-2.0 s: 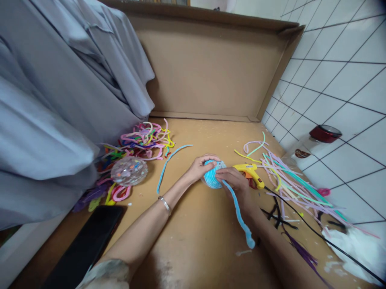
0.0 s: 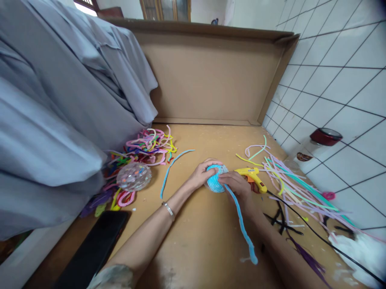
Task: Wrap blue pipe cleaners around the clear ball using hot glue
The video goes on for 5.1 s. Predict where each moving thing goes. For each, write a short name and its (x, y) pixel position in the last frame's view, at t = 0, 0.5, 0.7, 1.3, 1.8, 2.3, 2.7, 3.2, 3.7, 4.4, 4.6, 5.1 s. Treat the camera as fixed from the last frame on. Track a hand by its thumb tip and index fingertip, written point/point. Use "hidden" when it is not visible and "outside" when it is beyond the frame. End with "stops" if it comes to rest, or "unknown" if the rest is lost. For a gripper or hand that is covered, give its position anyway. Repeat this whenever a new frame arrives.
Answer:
blue pipe cleaner with a curled tip: (241, 220) (237, 222) (236, 223) (231, 222) (236, 220) (238, 221) (244, 211) (233, 207) (253, 204) (248, 199) (244, 204) (226, 207)
left hand: (217, 170)/(223, 165) (217, 166)/(224, 166) (219, 165)/(224, 166) (217, 167)/(224, 165) (217, 164)/(222, 166) (217, 173)/(222, 168) (219, 177)/(223, 168) (221, 176)/(225, 171) (226, 187)/(223, 168) (224, 189)/(223, 169) stops
right hand: (223, 183)/(217, 183) (224, 183)/(216, 183) (223, 184)/(216, 183) (223, 183)/(216, 183) (223, 183)/(217, 183) (224, 182)/(217, 183) (225, 179)/(221, 179) (226, 179)/(223, 177) (227, 180)/(224, 178) (227, 181)/(224, 179) (225, 183)/(222, 181) (226, 183)/(220, 180)

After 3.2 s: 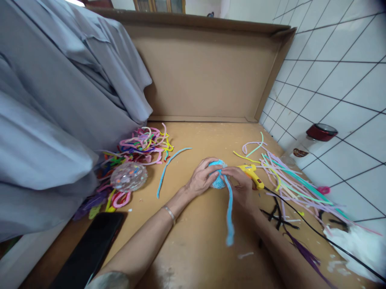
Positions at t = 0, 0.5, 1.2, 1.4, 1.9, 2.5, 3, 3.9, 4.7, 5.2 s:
blue pipe cleaner with a curled tip: (230, 205) (250, 202) (245, 196) (242, 201) (223, 205) (200, 175) (224, 149) (186, 193) (184, 176) (184, 179)
yellow hot glue gun: (250, 172) (250, 172) (250, 172) (250, 172) (250, 172) (250, 172) (248, 171) (247, 170) (245, 160) (244, 161)
left hand: (218, 174)/(223, 169) (224, 185)/(221, 166) (222, 187)/(220, 167) (221, 187)/(220, 168) (221, 187)/(221, 168) (224, 190)/(224, 170) (225, 189)/(223, 170) (219, 184)/(216, 164) stops
right hand: (224, 176)/(220, 175) (224, 178)/(221, 176) (224, 179)/(221, 177) (222, 181)/(219, 179) (224, 181)/(217, 178) (222, 172)/(215, 172) (224, 154)/(221, 158) (244, 174)/(254, 175) (244, 168)/(250, 167) (244, 168)/(249, 166)

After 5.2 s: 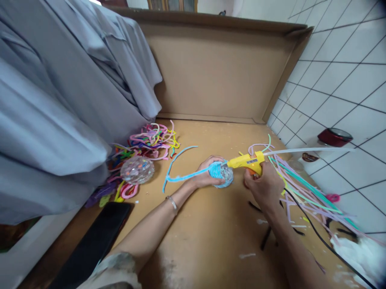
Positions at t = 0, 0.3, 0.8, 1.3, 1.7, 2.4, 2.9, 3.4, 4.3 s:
blue pipe cleaner with a curled tip: (189, 176) (190, 174) (195, 173) (194, 176) (196, 174) stops
left hand: (225, 183)/(224, 163) (224, 182)/(225, 163) (225, 183)/(225, 163) (224, 172)/(226, 164) (223, 171)/(226, 164) stops

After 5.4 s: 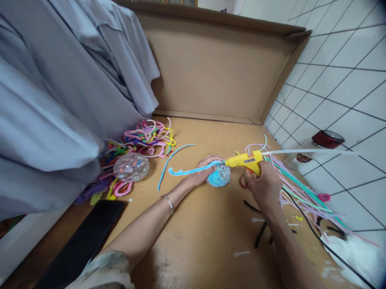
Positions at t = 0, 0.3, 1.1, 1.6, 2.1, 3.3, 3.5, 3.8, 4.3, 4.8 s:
yellow hot glue gun: (248, 161) (248, 160) (248, 160) (248, 160) (248, 160) (247, 160) (247, 160) (250, 160) (251, 169) (254, 173)
right hand: (250, 169)/(253, 171) (250, 169)/(253, 171) (250, 170)/(253, 172) (250, 170)/(253, 172) (250, 170)/(254, 172) (248, 169)/(253, 172) (248, 170)/(252, 172) (248, 168)/(255, 172) (249, 173)/(258, 174) (221, 174)/(220, 159)

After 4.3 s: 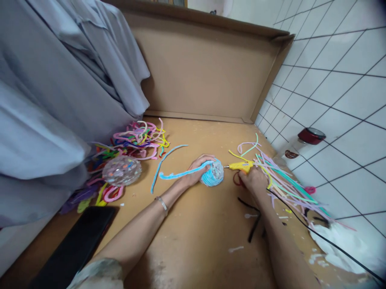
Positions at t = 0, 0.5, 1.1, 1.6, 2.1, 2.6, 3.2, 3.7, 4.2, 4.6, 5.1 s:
blue pipe cleaner with a curled tip: (185, 173) (186, 178) (236, 206) (232, 207) (229, 209) (227, 208) (226, 210) (227, 208) (233, 202) (239, 195) (234, 195)
right hand: (242, 171)/(250, 171) (214, 173)/(213, 158) (222, 177)/(216, 175) (218, 178)/(213, 179) (217, 180)/(211, 180) (215, 181)/(209, 180) (214, 182)/(207, 181) (215, 181)/(208, 181) (216, 177)/(213, 177) (217, 175)/(215, 175) (216, 176)/(211, 176)

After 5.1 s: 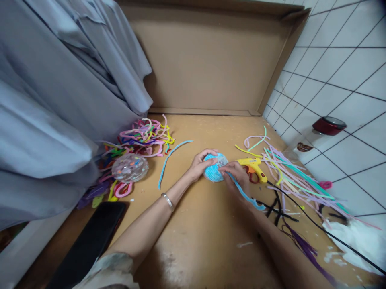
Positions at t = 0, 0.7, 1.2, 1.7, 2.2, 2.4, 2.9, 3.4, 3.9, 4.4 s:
clear ball partly wrapped in blue: (215, 168) (220, 166) (219, 166) (216, 166) (217, 165) (218, 165) (221, 170) (222, 173) (217, 165) (215, 163)
blue pipe cleaner with a curled tip: (242, 191) (242, 189) (244, 189) (243, 188) (219, 194) (226, 187) (218, 176) (231, 147) (199, 141) (192, 138)
left hand: (217, 161)/(216, 157) (221, 170)/(222, 154) (223, 180)/(223, 159) (219, 179)/(220, 158) (223, 181)/(223, 157) (223, 178)/(223, 157) (223, 185)/(230, 165) (225, 185)/(231, 165) (222, 177)/(219, 156) (219, 172)/(214, 151)
right hand: (222, 172)/(217, 171) (226, 170)/(221, 168) (225, 170)/(220, 168) (223, 171)/(220, 168) (223, 171)/(219, 165) (225, 170)/(221, 164) (228, 169)/(222, 164) (231, 167)/(227, 171) (246, 159)/(243, 157) (249, 166)/(258, 168)

